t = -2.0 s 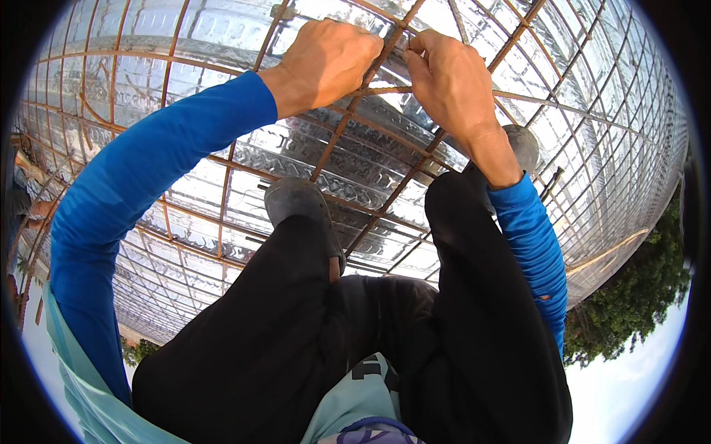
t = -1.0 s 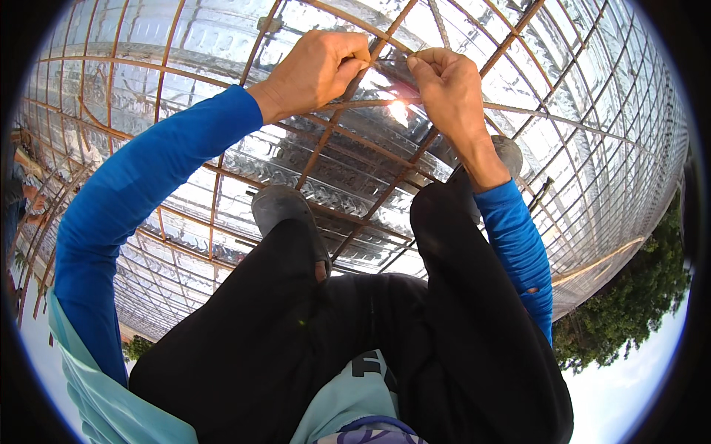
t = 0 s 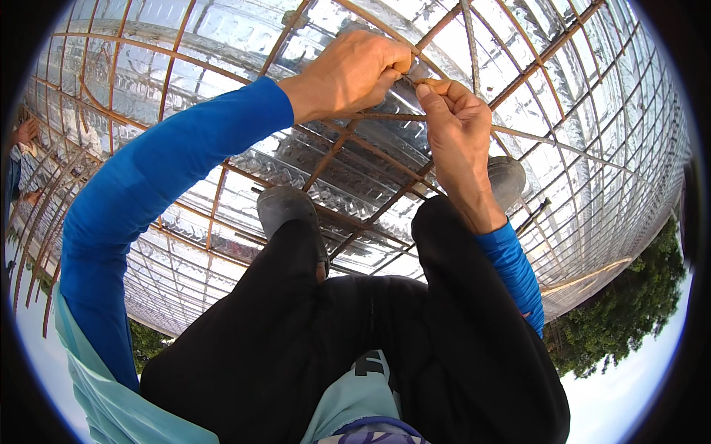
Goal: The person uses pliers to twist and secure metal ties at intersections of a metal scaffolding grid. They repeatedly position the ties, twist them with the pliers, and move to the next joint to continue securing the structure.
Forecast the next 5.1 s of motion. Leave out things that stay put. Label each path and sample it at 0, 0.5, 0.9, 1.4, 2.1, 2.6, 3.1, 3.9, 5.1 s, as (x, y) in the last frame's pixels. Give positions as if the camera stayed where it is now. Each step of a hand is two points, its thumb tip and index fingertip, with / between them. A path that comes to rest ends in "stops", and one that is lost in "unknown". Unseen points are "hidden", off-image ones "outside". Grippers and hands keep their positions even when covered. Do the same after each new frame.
thin metal tie wire: (409, 80) (404, 76) (389, 89) (393, 72) (396, 75) (398, 69) (396, 76) (448, 80) (423, 77)
left hand: (393, 71)/(391, 69) (397, 66)/(398, 62) (391, 79)/(398, 71) (398, 77)/(391, 70) (397, 77)/(396, 70) (385, 67)/(399, 62) (399, 72)/(407, 62) (380, 70)/(377, 69) (388, 76)/(379, 72)
right hand: (423, 87)/(415, 92) (405, 88)/(401, 88) (400, 97)/(387, 85) (408, 78)/(410, 67) (408, 73)/(409, 62) (409, 82)/(415, 65) (388, 87)/(403, 73) (429, 68)/(432, 70) (415, 76)/(432, 78)

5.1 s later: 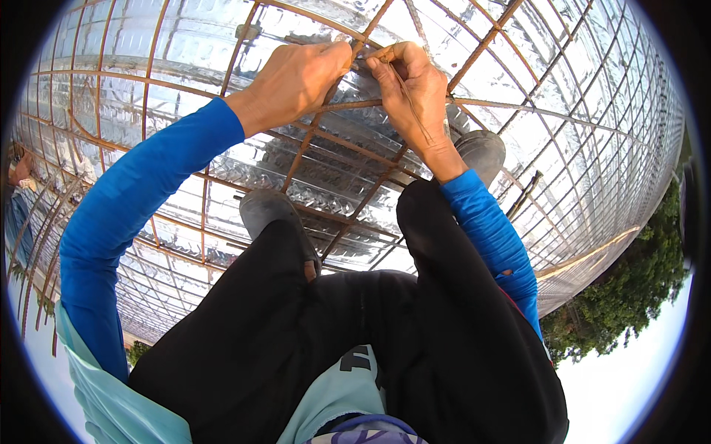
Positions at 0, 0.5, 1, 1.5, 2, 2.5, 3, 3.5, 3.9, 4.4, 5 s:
thin metal tie wire: (378, 64) (351, 74) (356, 71) (345, 82) (332, 81) (332, 78) (330, 77) (325, 73) (342, 53) (350, 66) (358, 66)
left hand: (344, 69)/(335, 66) (346, 64)/(338, 63) (347, 59)/(350, 57) (340, 68)/(349, 63) (340, 75)/(345, 67) (347, 73)/(348, 62) (346, 73)/(341, 68) (345, 71)/(339, 69) (341, 53)/(339, 55) (347, 51)/(344, 48) (343, 54)/(350, 51)
right hand: (370, 64)/(387, 64) (354, 81)/(358, 76) (355, 78)/(362, 75) (353, 81)/(351, 75) (352, 73)/(342, 65) (361, 63)/(359, 54) (359, 69)/(359, 64) (360, 65)/(364, 60) (354, 75)/(365, 74) (341, 100)/(344, 80) (360, 110)/(358, 95)

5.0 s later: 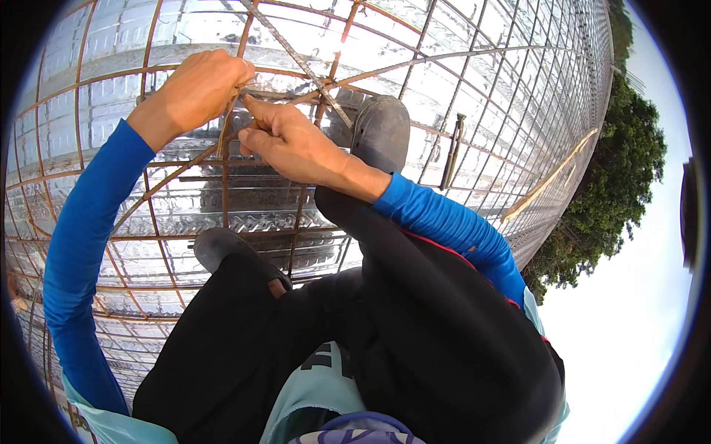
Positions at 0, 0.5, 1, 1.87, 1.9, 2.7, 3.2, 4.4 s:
long-handled metal pliers: (453, 150) (455, 141) (492, 88) (301, 77) (303, 67) (266, 79) (264, 94) (235, 109)
left hand: (226, 87)/(231, 83) (161, 238)/(162, 222) (458, 156)/(453, 147) (332, 78)/(346, 81) (332, 67)/(349, 72) (311, 63)/(327, 65) (298, 80)/(316, 79) (273, 82)/(298, 77)
right hand: (252, 130)/(250, 118) (440, 157)/(458, 148) (478, 112)/(498, 105) (341, 49)/(321, 40) (342, 42)/(324, 34) (304, 66)/(313, 56) (289, 67)/(297, 56) (269, 82)/(259, 75)

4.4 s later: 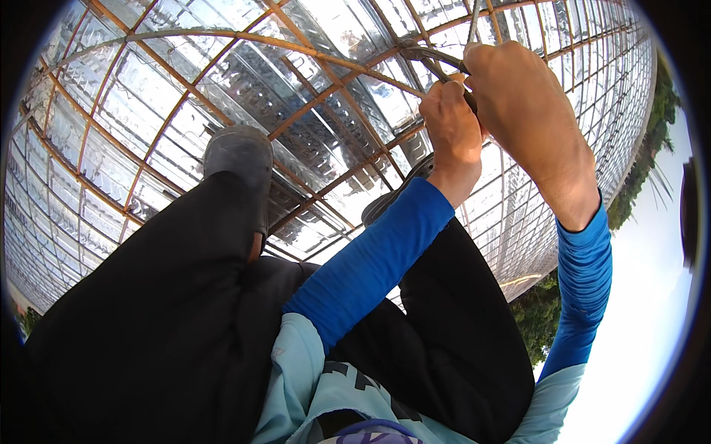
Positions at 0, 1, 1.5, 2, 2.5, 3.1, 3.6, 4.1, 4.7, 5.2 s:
long-handled metal pliers: (450, 70) (450, 71) (455, 74) (457, 75) (471, 85) (462, 95) (451, 88) (457, 85) (460, 80) (470, 81)
left hand: (454, 77)/(469, 92) (429, 65)/(428, 71) (448, 65)/(442, 88) (459, 63)/(433, 76) (449, 57)/(427, 74) (425, 78)/(418, 67) (407, 64)/(415, 74) (456, 73)/(455, 81) (448, 67)/(463, 87) (475, 55)/(490, 84)
right hand: (480, 82)/(482, 72) (507, 97)/(507, 88) (505, 105)/(504, 92) (506, 102)/(512, 98) (484, 111)/(495, 134) (480, 113)/(483, 131) (472, 125)/(474, 148) (483, 145)/(490, 125) (494, 109)/(502, 115) (490, 98)/(500, 120)

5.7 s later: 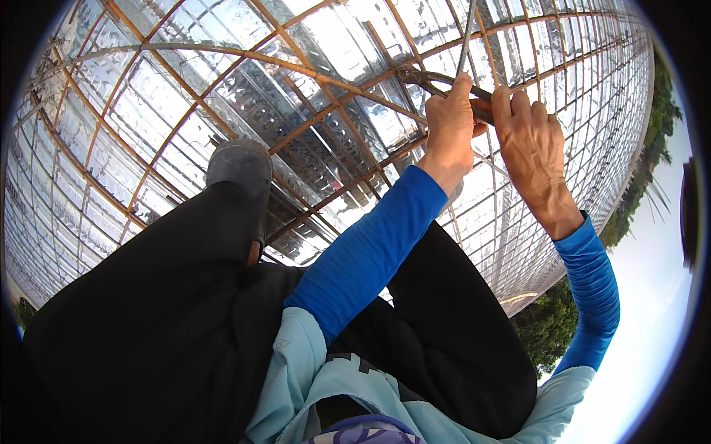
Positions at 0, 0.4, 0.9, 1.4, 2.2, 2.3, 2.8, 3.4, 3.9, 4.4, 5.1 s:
long-handled metal pliers: (449, 89) (448, 90) (455, 114) (455, 116) (440, 118) (432, 120) (447, 116) (455, 115) (454, 105) (448, 99) (453, 97)
left hand: (461, 72)/(475, 93) (458, 74)/(471, 100) (447, 103)/(459, 114) (448, 104)/(458, 117) (423, 98)/(438, 111) (414, 97)/(435, 110) (423, 97)/(444, 110) (436, 99)/(455, 109) (436, 95)/(453, 102) (439, 91)/(455, 106) (441, 81)/(443, 99)
right hand: (499, 111)/(509, 109) (506, 115)/(509, 111) (494, 130)/(500, 141) (500, 124)/(495, 133) (487, 133)/(486, 136) (472, 144)/(470, 142) (490, 124)/(495, 125) (500, 118)/(502, 114) (480, 148)/(482, 93) (483, 136)/(474, 96) (496, 120)/(473, 86)

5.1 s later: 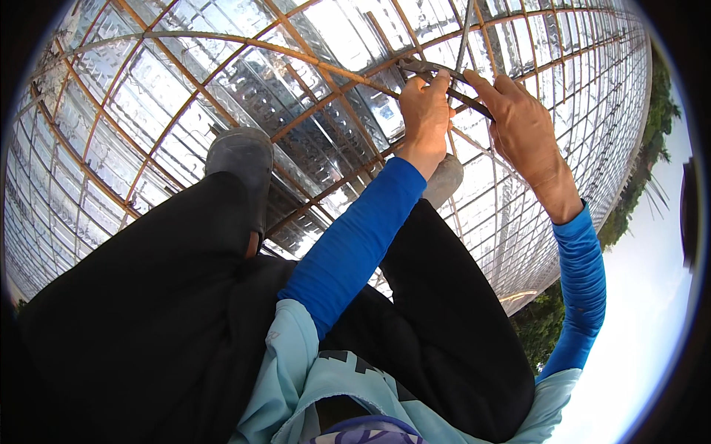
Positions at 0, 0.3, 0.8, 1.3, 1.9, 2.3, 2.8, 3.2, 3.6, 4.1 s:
long-handled metal pliers: (453, 85) (450, 82) (457, 103) (449, 98) (453, 101) (448, 93) (453, 101) (450, 100) (457, 131) (511, 157)
left hand: (442, 70)/(444, 88) (432, 74)/(436, 90) (408, 80)/(432, 96) (441, 81)/(455, 90) (437, 76)/(456, 105) (443, 74)/(463, 92) (439, 76)/(452, 98) (441, 77)/(450, 102) (440, 91)/(466, 104) (514, 170)/(505, 178)
right hand: (497, 108)/(473, 73) (491, 102)/(479, 82) (464, 111)/(474, 136) (475, 132)/(487, 124) (474, 110)/(483, 149) (483, 129)/(495, 118) (467, 122)/(471, 151) (470, 129)/(488, 129) (493, 137)/(480, 181) (511, 198)/(501, 211)

